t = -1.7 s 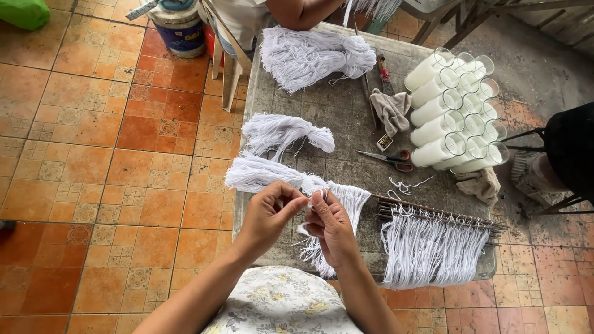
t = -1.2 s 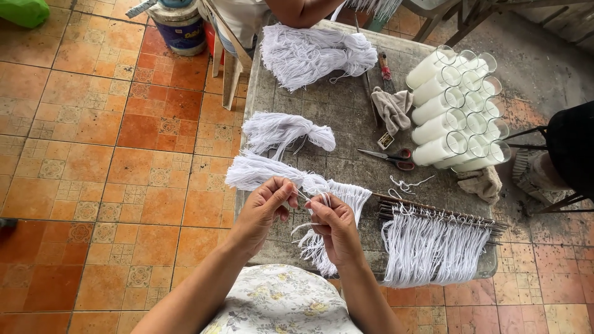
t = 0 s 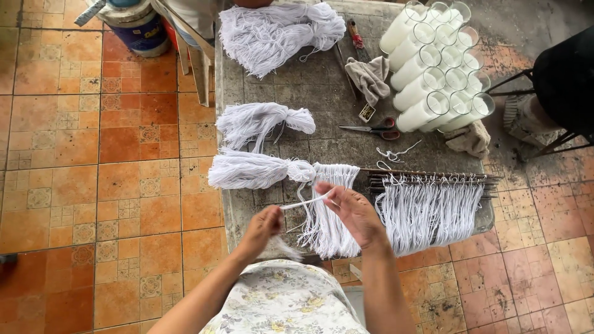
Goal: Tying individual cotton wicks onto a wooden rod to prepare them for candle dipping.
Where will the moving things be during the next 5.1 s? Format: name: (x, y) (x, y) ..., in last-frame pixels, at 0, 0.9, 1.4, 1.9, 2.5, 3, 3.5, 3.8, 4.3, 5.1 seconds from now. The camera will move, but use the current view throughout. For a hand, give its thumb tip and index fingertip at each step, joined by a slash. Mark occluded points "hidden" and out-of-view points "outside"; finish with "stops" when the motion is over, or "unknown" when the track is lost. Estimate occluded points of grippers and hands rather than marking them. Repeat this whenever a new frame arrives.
knotted bundle of white wicks: (258, 171) (259, 171) (259, 169) (245, 160) (252, 160) stops
wooden rod with tied wicks: (336, 174) (336, 174) (336, 174) (341, 172) (353, 181) (302, 198) (300, 197) (325, 189) (388, 182) (326, 154)
loose white wick string: (302, 203) (396, 206) (400, 180) (373, 170) (385, 182) (403, 174) (398, 174) (382, 175) (425, 173) (392, 150)
left hand: (276, 208)/(283, 224) (320, 164)/(319, 159) (315, 180)/(317, 162) (291, 148)/(287, 132) (334, 185)/(340, 167) (266, 215)/(263, 209) (261, 212)/(256, 209) (287, 210)/(290, 196) (353, 212)/(357, 194) (312, 164)/(306, 155)
right hand: (339, 188)/(331, 200) (390, 207)/(393, 211) (393, 178)/(395, 183) (371, 171)/(374, 170) (375, 185)/(379, 189) (412, 167)/(403, 168) (413, 169)/(394, 168) (390, 169)/(374, 172) (407, 204)/(415, 157) (390, 154)/(392, 154)

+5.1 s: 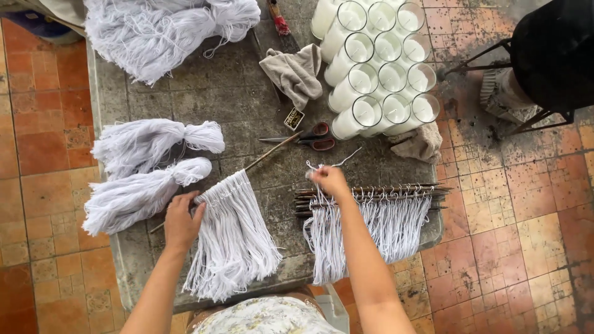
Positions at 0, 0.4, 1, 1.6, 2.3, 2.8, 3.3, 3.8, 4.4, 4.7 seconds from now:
wooden rod with tied wicks: (226, 187) (228, 188) (238, 198) (238, 198) (238, 198) (238, 198) (238, 198) (238, 198) hidden hidden
loose white wick string: (313, 173) (319, 169) (337, 199) (341, 232) (324, 268) (318, 260) (341, 256) (379, 278) (590, 311) outside
curled white wick scrap: (342, 161) (345, 159) (332, 196) hidden hidden hidden hidden hidden hidden hidden
left hand: (203, 204)/(196, 193) (208, 205)/(201, 195) (339, 217)/(341, 183) (265, 182)/(273, 179) (319, 241)/(322, 239) (319, 280)/(315, 279) (338, 249)/(334, 253) (377, 288)/(375, 290) (562, 296)/(558, 297) outside
right hand: (309, 179)/(314, 177) (321, 175)/(325, 171) (341, 206)/(343, 203) (335, 242)/(343, 230) (330, 295)/(331, 287) (334, 232)/(340, 206) (337, 236)/(340, 211) (366, 306)/(376, 265) outside/(579, 287) outside

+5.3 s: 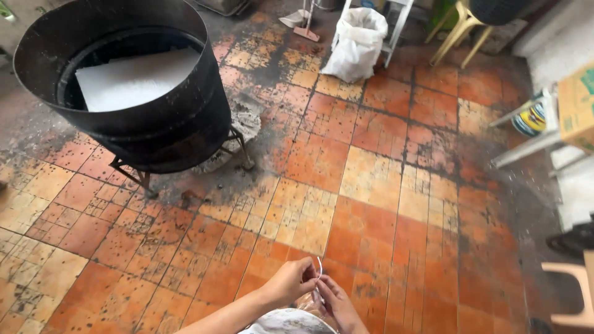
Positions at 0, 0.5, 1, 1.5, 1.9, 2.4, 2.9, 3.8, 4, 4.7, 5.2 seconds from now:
loose white wick string: (319, 274) (350, 99) (369, 20) outside outside (374, 5) hidden hidden hidden hidden (270, 37)
piece of firewood with dark bark: hidden hidden hidden hidden hidden (370, 1) (365, 29) outside outside outside (267, 41)
left hand: (316, 282)/(312, 280) (349, 106)/(349, 107) (362, 19)/(365, 17) outside outside (357, 12)/(358, 14) (369, 33)/(370, 33) outside outside outside/(310, 7) (282, 38)/(286, 48)
right hand: (318, 283)/(311, 280) (359, 101)/(353, 100) (370, 22)/(368, 28) outside outside (372, 9)/(374, 6) (374, 29)/(373, 30) outside/(377, 4) outside outside (267, 33)/(270, 38)

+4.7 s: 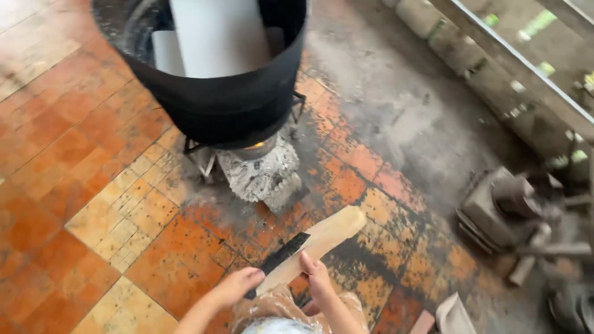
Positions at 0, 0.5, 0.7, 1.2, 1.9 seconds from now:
loose white wick string: hidden (316, 221) (314, 185) (283, 175) hidden
piece of firewood with dark bark: (306, 249) (282, 202) (286, 185) (272, 207) (262, 183)
left hand: (263, 276)/(264, 278) (279, 227)/(268, 232) (278, 203)/(273, 207) (265, 228)/(258, 228) (254, 196)/(249, 198)
right hand: (303, 253)/(299, 254) (324, 218)/(315, 220) (314, 181)/(314, 183) (286, 173)/(285, 170) (290, 166)/(288, 162)

